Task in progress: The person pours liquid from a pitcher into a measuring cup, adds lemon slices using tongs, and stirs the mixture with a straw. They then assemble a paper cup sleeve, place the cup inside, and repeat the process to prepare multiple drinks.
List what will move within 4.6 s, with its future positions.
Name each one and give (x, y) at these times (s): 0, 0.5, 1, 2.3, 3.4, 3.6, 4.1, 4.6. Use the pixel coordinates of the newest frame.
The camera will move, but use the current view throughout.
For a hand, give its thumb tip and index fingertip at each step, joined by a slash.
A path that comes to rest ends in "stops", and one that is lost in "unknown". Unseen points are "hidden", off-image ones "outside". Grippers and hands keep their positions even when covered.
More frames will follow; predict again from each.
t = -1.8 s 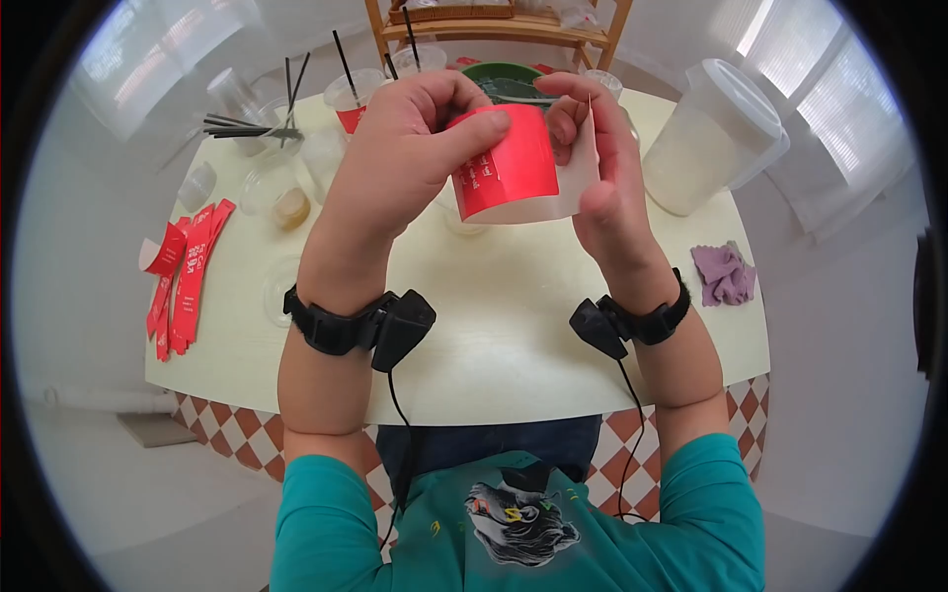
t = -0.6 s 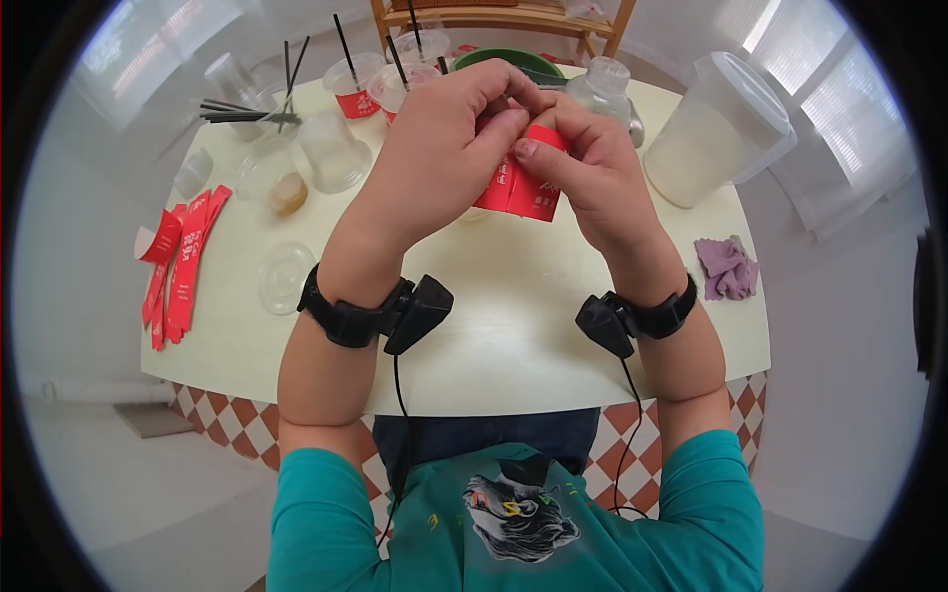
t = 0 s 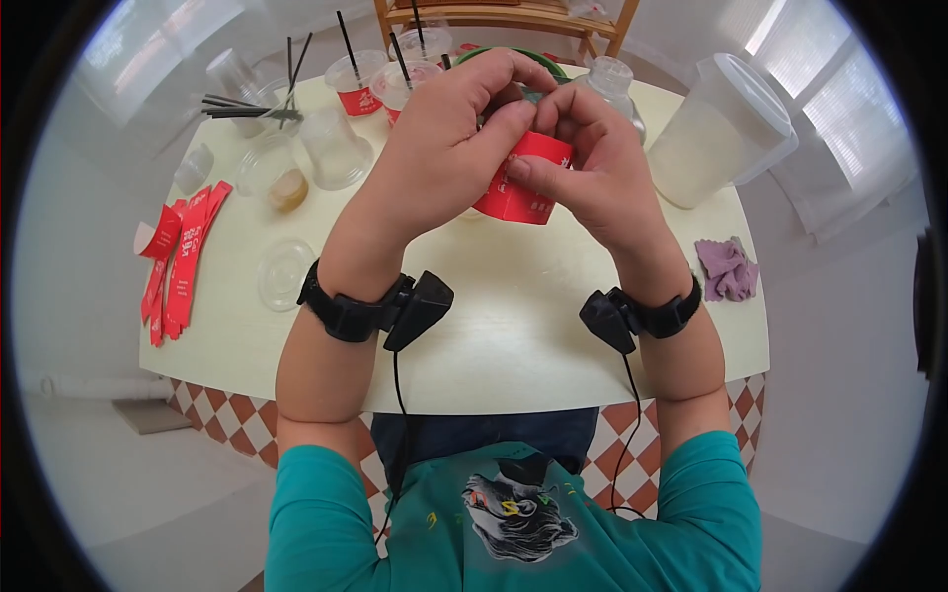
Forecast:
red paper cup sleeve: (526, 179) (540, 155) (357, 174) (434, 225) (441, 237) (441, 238) (431, 239) (361, 199)
clear plastic cup: (466, 201) (466, 201) (466, 201) (421, 199) (422, 207) (422, 209) (412, 208) (338, 176)
clear plastic lid: hidden hidden (458, 155) (433, 175) (421, 181) (420, 185) (410, 186) (334, 155)
black straw: hidden hidden (456, 119) (425, 100) (419, 128) (419, 130) (409, 133) (324, 102)
stack of clear plastic cups: (335, 148) (335, 148) (335, 148) (335, 148) (337, 153) (338, 153) (302, 159) (289, 161)
left hand: (528, 111)/(549, 86) (569, 225)/(540, 62) (392, 200)/(343, 118) (450, 249)/(416, 140) (354, 163)/(339, 112) (342, 137)/(334, 98) (304, 153)/(297, 116) (274, 155)/(277, 119)
right hand: (514, 159)/(536, 126) (560, 158)/(574, 131) (489, 161)/(517, 108) (441, 242)/(440, 145) (467, 223)/(441, 190) (467, 223)/(445, 196) (454, 226)/(432, 199) (372, 179)/(353, 168)

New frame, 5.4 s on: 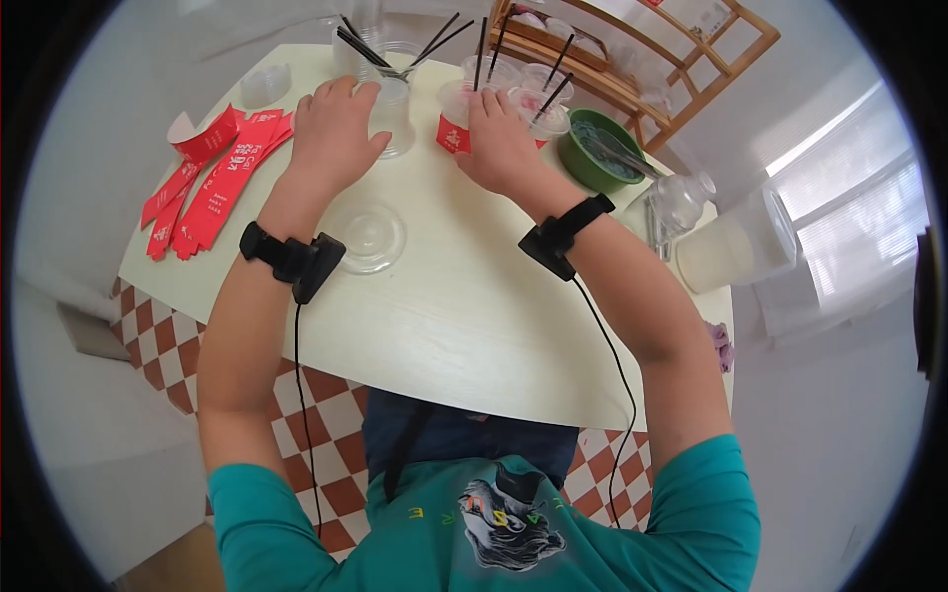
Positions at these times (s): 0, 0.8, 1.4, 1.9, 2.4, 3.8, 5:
red paper cup sleeve: hidden (519, 143) (525, 159) (533, 241) (542, 251) stops
clear plastic cup: (542, 126) (530, 123) (536, 138) (550, 209) (563, 219) stops
clear plastic lid: (544, 114) (537, 109) (543, 125) (556, 196) (564, 208) (558, 208) (568, 213)
black straw: (552, 98) (551, 95) (555, 116) (564, 186) (564, 200) (390, 35) (414, 47)
left hand: (372, 132)/(368, 87) (338, 148)/(334, 142) (467, 176)/(458, 146) (550, 236)/(543, 159) (549, 239)/(556, 179) (403, 29)/(385, 17) (549, 238)/(565, 219)
right hand: (472, 144)/(481, 107) (544, 141)/(544, 117) (558, 159)/(554, 153) (570, 237)/(574, 218) (563, 239)/(572, 205) (559, 240)/(567, 206) (544, 250)/(595, 165)

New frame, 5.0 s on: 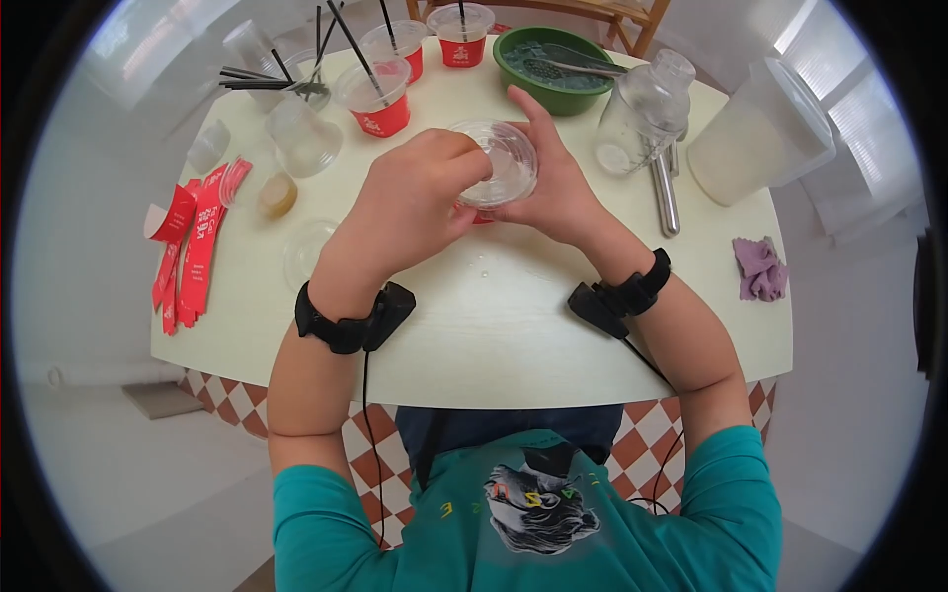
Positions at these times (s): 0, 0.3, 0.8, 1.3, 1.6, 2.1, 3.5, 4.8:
red paper cup sleeve: (483, 218) (476, 211) (470, 209) (469, 210) (469, 211) (478, 207) (430, 169) (475, 198)
clear plastic cup: (492, 176) (493, 175) (480, 174) (478, 171) (480, 172) (485, 168) (509, 130) (506, 124)
clear plastic lid: (495, 161) (496, 161) (302, 163) (314, 247) (311, 238) stops
left hand: (471, 203)/(475, 176) (466, 198)/(466, 178) (287, 181)/(281, 175) (308, 289)/(298, 271) (314, 287)/(305, 258) (482, 229)/(463, 143) (440, 208)/(427, 131) (428, 179)/(441, 189)
right hand: (480, 215)/(513, 91) (481, 212)/(512, 93) (487, 209)/(510, 94) (483, 209)/(503, 114) (482, 210)/(503, 115) (478, 203)/(513, 112) (495, 167)/(554, 83) (509, 192)/(515, 176)

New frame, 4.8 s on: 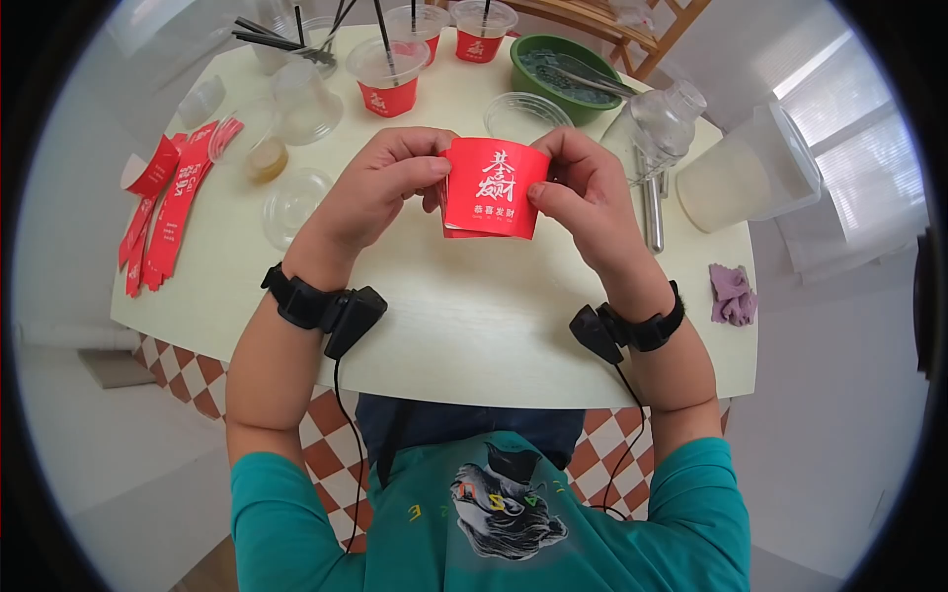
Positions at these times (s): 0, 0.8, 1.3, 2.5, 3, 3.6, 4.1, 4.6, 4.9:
red paper cup sleeve: (492, 188) (505, 221) (506, 223) (490, 232) (483, 225) (350, 212) (126, 180) (178, 171) (167, 178)
left hand: (449, 160)/(459, 174) (481, 217)/(471, 213) (482, 217)/(477, 209) (469, 225)/(469, 220) (462, 220)/(462, 217) (226, 239)/(233, 183) (106, 192)/(109, 183) (157, 213)/(156, 200) (154, 219)/(154, 216)
right hand: (527, 187)/(533, 173) (518, 211)/(503, 198) (506, 218)/(491, 199) (498, 232)/(494, 224) (495, 237)/(498, 232) (641, 204)/(635, 191) (616, 229)/(580, 204) (572, 281)/(546, 254) (559, 301)/(538, 278)

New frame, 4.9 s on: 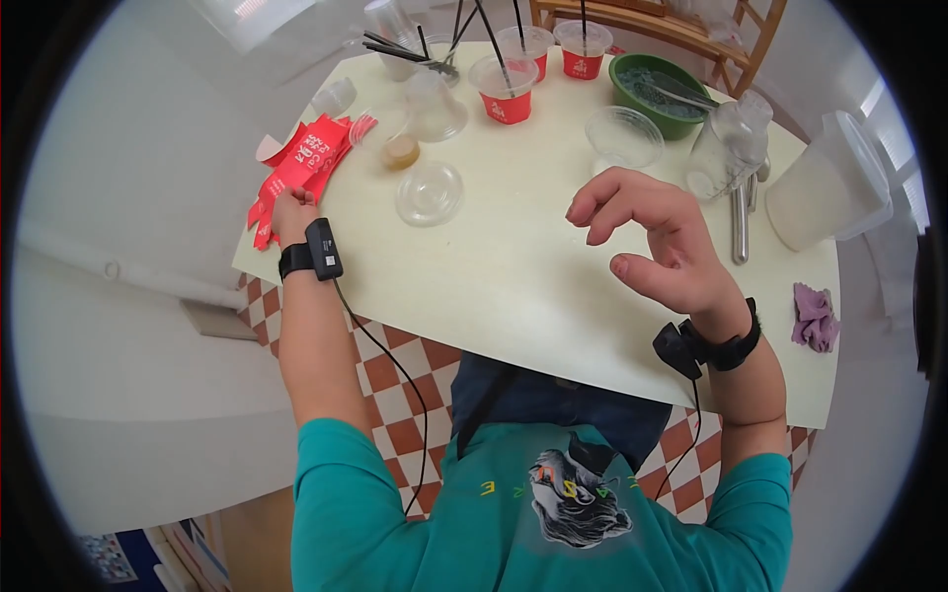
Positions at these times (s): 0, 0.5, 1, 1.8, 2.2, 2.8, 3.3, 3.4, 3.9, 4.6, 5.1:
red paper cup sleeve: (507, 107) (507, 107) (507, 107) (507, 107) (514, 113) (561, 220) hidden hidden hidden hidden hidden
clear plastic cup: (505, 86) (505, 86) (505, 86) (505, 86) (514, 91) (571, 196) (585, 228) stops
clear plastic lid: (504, 73) (504, 73) (504, 73) (504, 73) (514, 78) (573, 182) (584, 222) stops
black straw: (492, 40) (492, 40) (492, 40) (492, 41) (499, 47) (567, 135) (597, 152) (595, 151) (556, 122) (378, 20) (403, 34)
left hand: (288, 191)/(289, 189) (292, 199)/(265, 213) (293, 183)/(260, 210) (495, 52)/(486, 49) (505, 55)/(496, 58) (572, 149)/(570, 150) (607, 188)/(605, 185) (604, 177)/(604, 171) (565, 133)/(563, 128) (383, 18)/(378, 23) (399, 19)/(379, 23)
right hand: (621, 265)/(605, 244) (631, 293)/(614, 272) (623, 191)/(632, 176) (625, 196)/(642, 183) (618, 199)/(633, 181) (591, 214)/(604, 163) (583, 256)/(604, 150) (582, 254)/(605, 151) (584, 254)/(604, 155) (586, 254)/(600, 159) (589, 262)/(592, 158)

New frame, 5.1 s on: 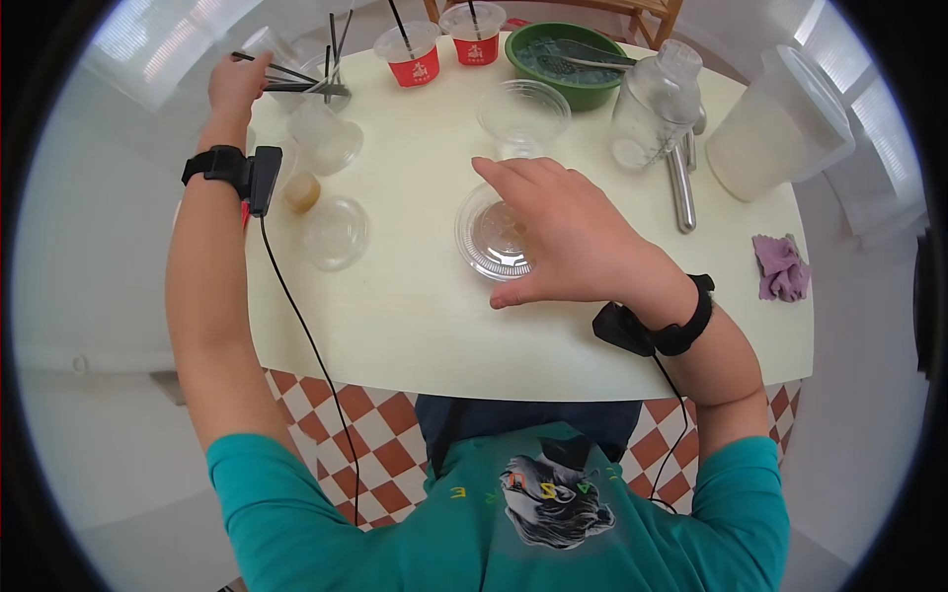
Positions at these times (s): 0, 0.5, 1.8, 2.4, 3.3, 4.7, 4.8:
red paper cup sleeve: hidden hidden hidden (478, 266) (464, 260) (456, 162) (456, 160)
clear plastic cup: (499, 237) (500, 239) (488, 217) (481, 220) (474, 213) (557, 83) (551, 88)
clear plastic lid: (495, 232) (495, 234) (481, 210) (461, 218) (338, 238) (322, 255) (322, 255)
left hand: (269, 53)/(252, 62) (245, 55)/(211, 68) (453, 270)/(450, 252) (441, 251)/(430, 247) (367, 269)/(348, 230) (460, 209)/(422, 135) (460, 208)/(420, 136)
right hand: (506, 285)/(485, 165) (512, 283)/(475, 176) (479, 269)/(471, 131) (472, 266)/(487, 111) (470, 268)/(481, 117) (545, 119)/(569, 29) (549, 122)/(551, 31)

